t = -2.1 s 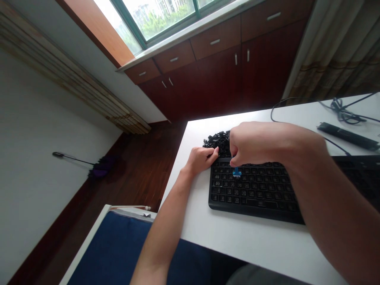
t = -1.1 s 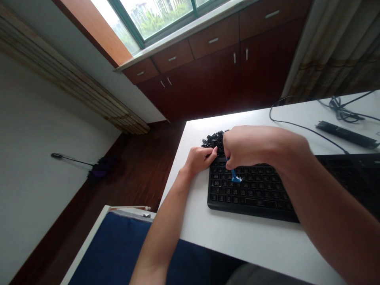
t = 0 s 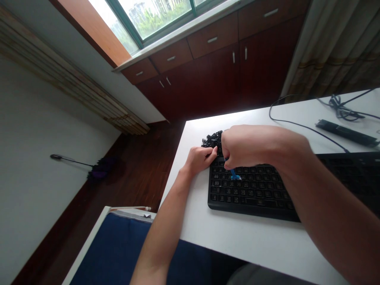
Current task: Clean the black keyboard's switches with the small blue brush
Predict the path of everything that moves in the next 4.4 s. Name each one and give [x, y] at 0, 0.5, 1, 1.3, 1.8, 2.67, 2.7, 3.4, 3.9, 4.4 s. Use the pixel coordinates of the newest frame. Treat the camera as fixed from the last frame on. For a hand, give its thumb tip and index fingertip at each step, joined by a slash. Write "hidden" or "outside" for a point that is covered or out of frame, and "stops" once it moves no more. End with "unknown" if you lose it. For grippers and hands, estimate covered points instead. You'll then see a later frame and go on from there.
small blue brush: [233, 172] [234, 171] [232, 181] [231, 187] [243, 191] [244, 183] [244, 183] [244, 181] [240, 184] [234, 186]

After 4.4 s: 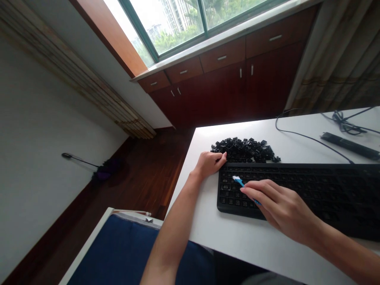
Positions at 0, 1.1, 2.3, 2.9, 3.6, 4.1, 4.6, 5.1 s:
small blue brush: [245, 188] [246, 187] [241, 167] [241, 172] [238, 172] [242, 172] [240, 174] [247, 175]
right hand: [259, 200]/[243, 191] [256, 195]/[244, 187] [242, 163]/[249, 167] [243, 168]/[248, 171] [241, 170]/[248, 172] [243, 169]/[249, 170] [247, 169]/[252, 171] [253, 173]/[258, 176]

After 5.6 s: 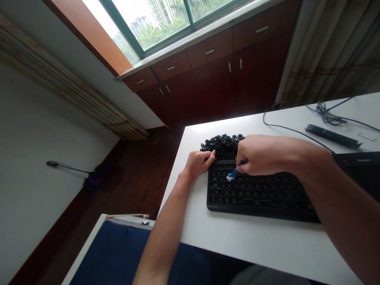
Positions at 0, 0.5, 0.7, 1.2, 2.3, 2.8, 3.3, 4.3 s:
small blue brush: [235, 172] [230, 170] [229, 170] [224, 170] [214, 162] [227, 172] stops
right hand: [242, 169]/[249, 172] [234, 167]/[239, 167] [232, 167]/[236, 168] [225, 166]/[230, 169] [220, 168]/[221, 170] [228, 168]/[234, 170] [233, 174]/[230, 174] [231, 171]/[229, 171]

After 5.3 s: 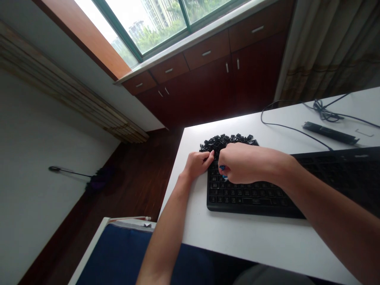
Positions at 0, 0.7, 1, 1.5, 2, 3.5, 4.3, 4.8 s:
small blue brush: [224, 173] [225, 170] [225, 171] [223, 171] [216, 167] [227, 176] stops
right hand: [230, 173]/[228, 174] [229, 166]/[227, 169] [231, 169]/[230, 172] [227, 170]/[228, 174] [220, 171]/[222, 172] [230, 170]/[230, 172] [226, 170]/[219, 169] [228, 171]/[220, 172]

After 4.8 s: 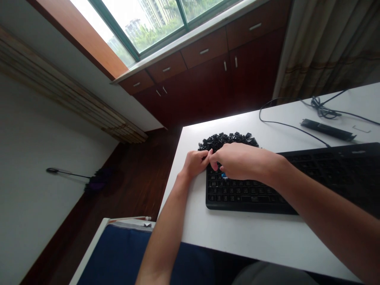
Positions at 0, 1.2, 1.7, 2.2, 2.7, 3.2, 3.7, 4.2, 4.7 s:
right hand: [227, 170]/[218, 171] [235, 170]/[231, 175] [234, 167]/[232, 170] [232, 170]/[227, 173] [233, 170]/[231, 174] [232, 170]/[228, 172] [234, 167]/[229, 169] [236, 170]/[232, 174] [236, 169]/[231, 172]

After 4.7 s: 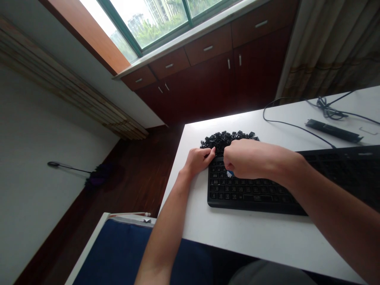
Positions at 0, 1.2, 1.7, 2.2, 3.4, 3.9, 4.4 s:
small blue brush: [230, 173] [227, 170] [227, 168] [226, 172] [226, 160] [224, 163] [227, 164]
right hand: [240, 166]/[235, 169] [230, 164]/[224, 164] [228, 162]/[224, 160] [227, 165]/[222, 168] [228, 155]/[223, 157] [225, 158]/[220, 161] [227, 159]/[224, 160]

